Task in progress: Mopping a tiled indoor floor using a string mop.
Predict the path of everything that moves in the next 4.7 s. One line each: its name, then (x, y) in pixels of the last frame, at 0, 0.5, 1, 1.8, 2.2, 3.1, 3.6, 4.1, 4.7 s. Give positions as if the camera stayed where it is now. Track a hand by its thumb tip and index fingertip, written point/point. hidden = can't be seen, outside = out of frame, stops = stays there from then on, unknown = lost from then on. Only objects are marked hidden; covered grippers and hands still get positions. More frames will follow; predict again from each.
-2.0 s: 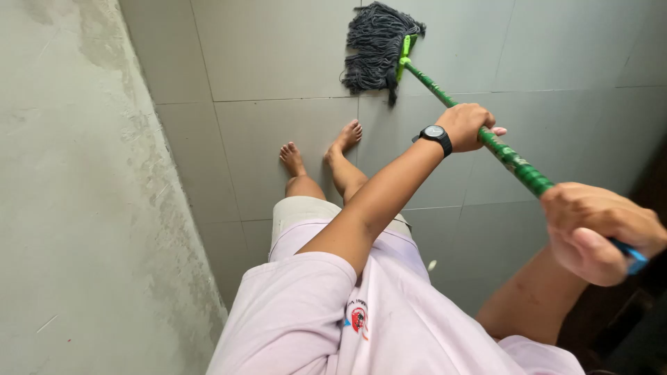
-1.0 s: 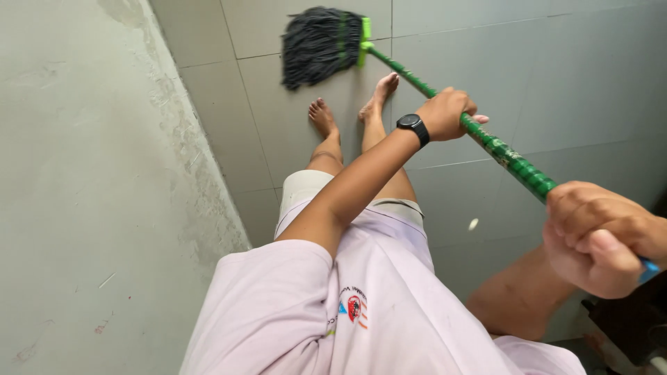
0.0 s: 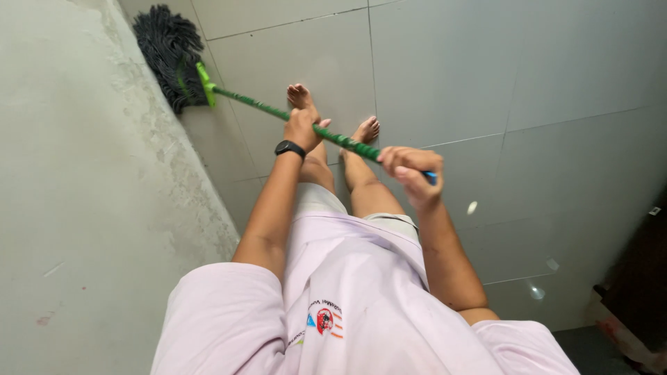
green-handled gray string mop: (269, 109) (457, 114) (323, 167) (412, 186) (372, 200) (431, 230) (418, 243) (295, 247) (448, 257)
left hand: (330, 123)/(319, 127) (510, 137)/(483, 140) (377, 161)/(367, 165) (458, 198)/(443, 196) (428, 207)/(415, 209) (472, 226)/(461, 226) (466, 243)/(452, 241) (331, 230)/(323, 232) (467, 258)/(451, 250)
right hand: (401, 173)/(412, 180) (553, 277)/(571, 285) (447, 287)/(457, 284) (464, 355)/(477, 359) (473, 369)/(487, 367) outside outside (373, 302)/(379, 302) outside

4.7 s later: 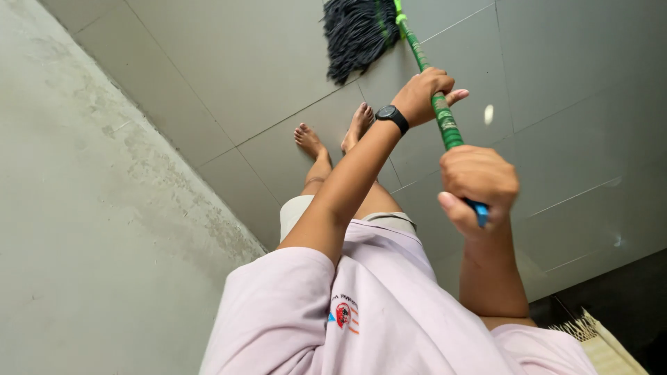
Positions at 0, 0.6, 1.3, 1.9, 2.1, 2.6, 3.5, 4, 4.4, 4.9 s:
green-handled gray string mop: (421, 58) (309, 112) (600, 0) outside outside outside outside outside outside outside
left hand: (466, 93)/(445, 97) (371, 120)/(352, 131) (611, 48)/(590, 54) (610, 21)/(574, 39) (500, 23)/(482, 38) outside outside outside outside outside
right hand: (442, 197)/(466, 197) (455, 175)/(459, 176) outside outside outside outside outside outside outside outside

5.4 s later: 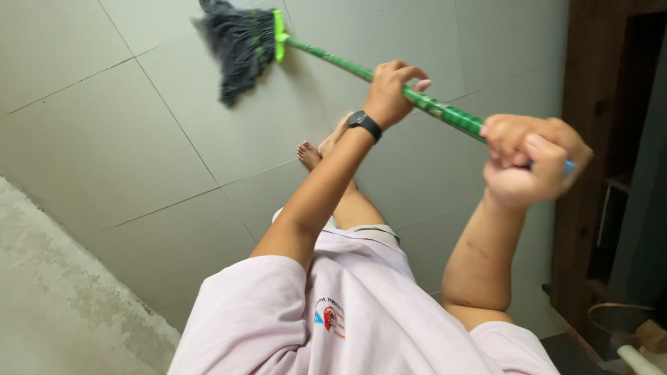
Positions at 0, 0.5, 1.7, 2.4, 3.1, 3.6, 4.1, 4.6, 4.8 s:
green-handled gray string mop: (360, 71) (479, 66) (556, 92) (466, 136) (554, 137) (665, 119) (623, 110) outside outside
left hand: (427, 81)/(423, 79) (522, 106)/(499, 101) (593, 114)/(575, 116) (497, 137)/(478, 146) (578, 142)/(557, 149) outside/(637, 148) (606, 133)/(592, 136) outside (650, 159)/(648, 160)
right hand: (539, 142)/(527, 151) (567, 182)/(559, 193) outside outside/(664, 221) outside outside outside outside outside

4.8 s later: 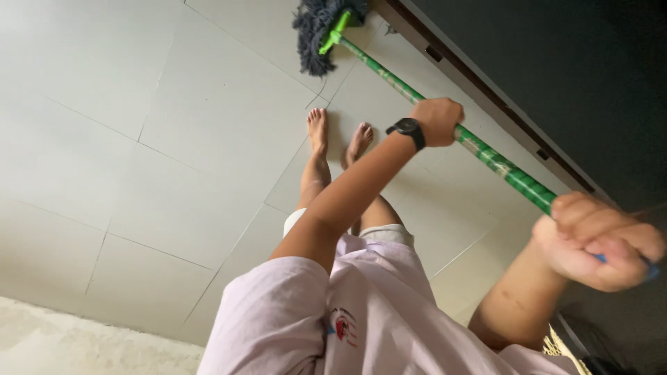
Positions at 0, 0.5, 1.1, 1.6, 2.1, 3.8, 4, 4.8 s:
green-handled gray string mop: (404, 90) (283, 20) (443, 131) (362, 32) (486, 170) (525, 226) (484, 206) (474, 222)
left hand: (446, 127)/(444, 129) (330, 60)/(318, 59) (472, 188)/(468, 184) (377, 93)/(366, 78) (504, 220)/(492, 211) (548, 272)/(531, 265) (517, 247)/(500, 244) (487, 242)/(470, 237)
right hand: (622, 236)/(602, 242) (401, 134)/(399, 146) (589, 328)/(570, 319) (448, 176)/(441, 182) (604, 362)/(593, 349) outside unknown

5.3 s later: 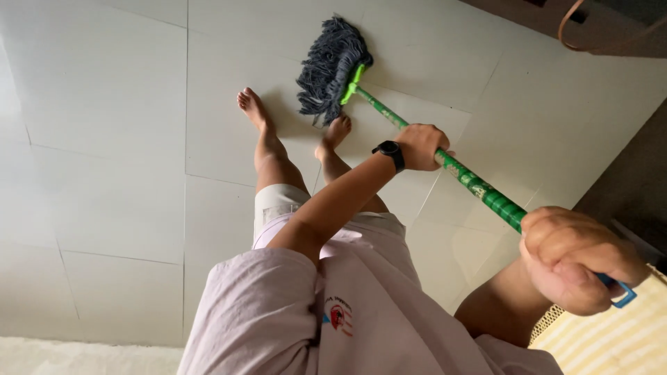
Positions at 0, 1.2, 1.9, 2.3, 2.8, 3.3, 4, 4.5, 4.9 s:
green-handled gray string mop: (394, 118) (362, 172) (248, 142) (385, 171) (343, 169) (250, 206) (204, 253) (184, 232) (189, 315)
left hand: (449, 158)/(439, 153) (418, 190)/(414, 185) (305, 143)/(295, 138) (444, 182)/(436, 183) (401, 170)/(394, 174) (303, 155)/(296, 168) (250, 195)/(249, 190) (240, 184)/(246, 189) (226, 260)/(231, 266)
right hand: (554, 261)/(556, 260) (463, 325)/(465, 321) (359, 240)/(364, 247) (576, 303)/(569, 306) (509, 285)/(510, 288) (363, 224)/(371, 228) (246, 304)/(261, 305) (234, 326)/(250, 320) (212, 324)/(224, 322)

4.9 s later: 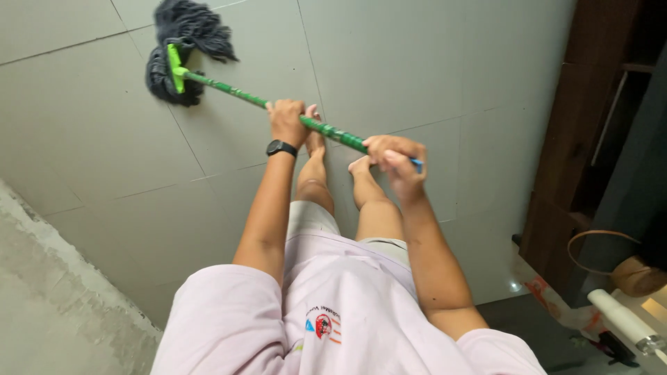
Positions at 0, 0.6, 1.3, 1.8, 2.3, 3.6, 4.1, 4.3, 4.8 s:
green-handled gray string mop: (253, 99) (450, 114) (351, 143) (393, 155) (468, 177) (447, 221) (332, 232) (268, 228) (383, 225)
left hand: (316, 105)/(306, 114) (517, 137)/(501, 137) (397, 138)/(384, 144) (443, 155)/(431, 157) (513, 195)/(495, 194) (480, 227)/(470, 223) (372, 218)/(362, 220) (306, 209)/(301, 204) (422, 220)/(432, 216)
right hand: (396, 155)/(394, 166) outside/(656, 265) (520, 212)/(519, 217) (599, 245)/(587, 252) (590, 352)/(594, 348) outside (448, 343)/(455, 340) (368, 305)/(373, 302) (514, 373)/outside

